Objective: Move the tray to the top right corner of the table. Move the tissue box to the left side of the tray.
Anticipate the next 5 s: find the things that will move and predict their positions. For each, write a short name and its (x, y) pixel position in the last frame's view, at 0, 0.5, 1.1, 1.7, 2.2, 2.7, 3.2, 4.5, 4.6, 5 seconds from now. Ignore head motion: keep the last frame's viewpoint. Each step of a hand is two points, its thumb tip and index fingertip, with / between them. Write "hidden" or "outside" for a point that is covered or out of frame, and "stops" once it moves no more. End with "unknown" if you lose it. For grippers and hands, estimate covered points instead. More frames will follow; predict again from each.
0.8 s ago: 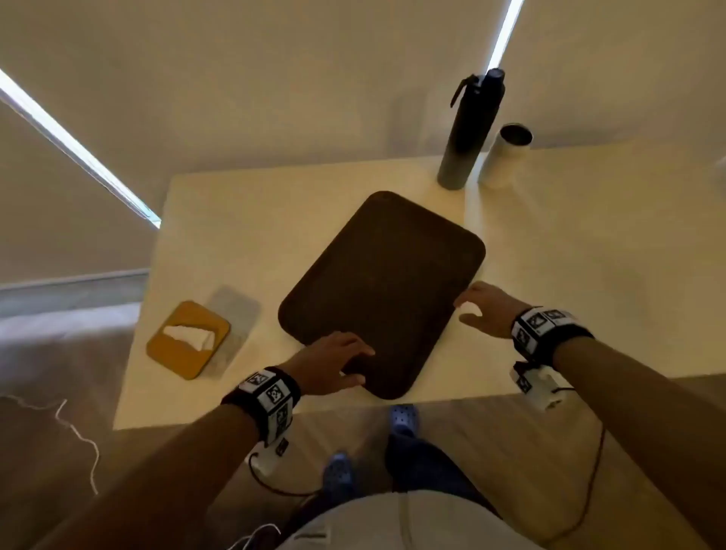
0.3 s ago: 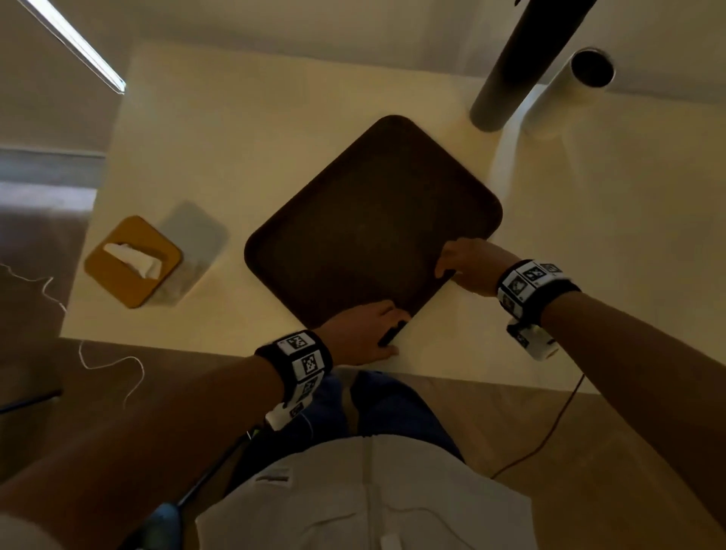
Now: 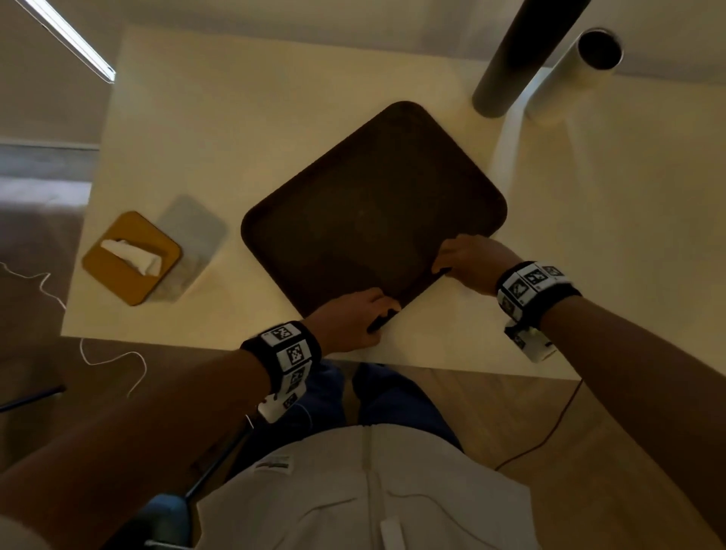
dark brown tray: (374, 222) (361, 208) (360, 210) (351, 158) (342, 132) (344, 134) stops
tissue box with orange lid: (132, 257) (132, 257) (132, 257) (132, 257) (132, 257) (132, 257) (132, 257) (134, 165) (131, 125) (149, 59)
left hand: (377, 333)/(395, 308) (294, 299)/(305, 276) (276, 293)/(241, 252) (265, 231)/(240, 198) (251, 199)/(232, 163) (253, 198)/(232, 165) (143, 217)/(132, 180) (98, 200)/(110, 130) (95, 159)/(111, 92) (121, 91)/(132, 40)
right hand: (447, 272)/(434, 268) (384, 295)/(378, 281) (434, 294)/(477, 254) (414, 241)/(460, 207) (400, 217)/(446, 184) (402, 218)/(446, 183) (301, 224)/(319, 158) (138, 202)/(158, 138) (139, 163)/(160, 100) (156, 96)/(176, 38)

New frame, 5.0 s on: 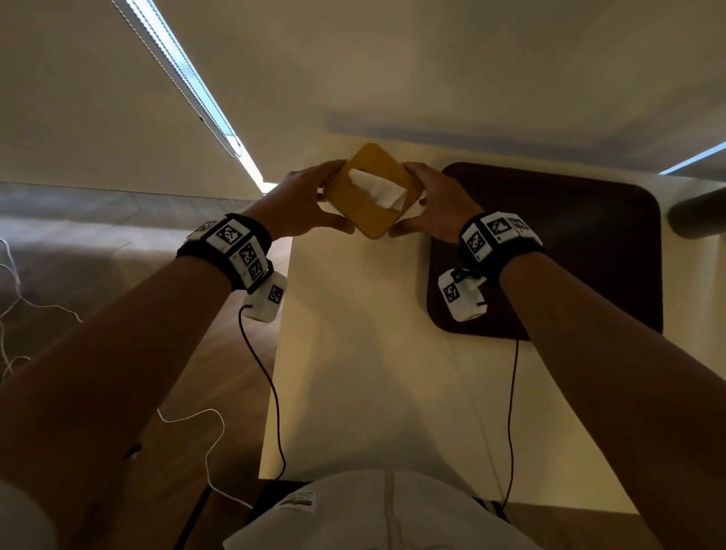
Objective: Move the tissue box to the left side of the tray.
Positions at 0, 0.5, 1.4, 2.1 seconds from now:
tissue box with orange lid: (372, 191) (370, 187) (371, 174) (371, 174)
left hand: (354, 231)/(353, 169) (350, 225)/(348, 166) (352, 217)/(344, 156) (355, 216)/(343, 160)
right hand: (389, 236)/(401, 168) (385, 228)/(402, 169) stops

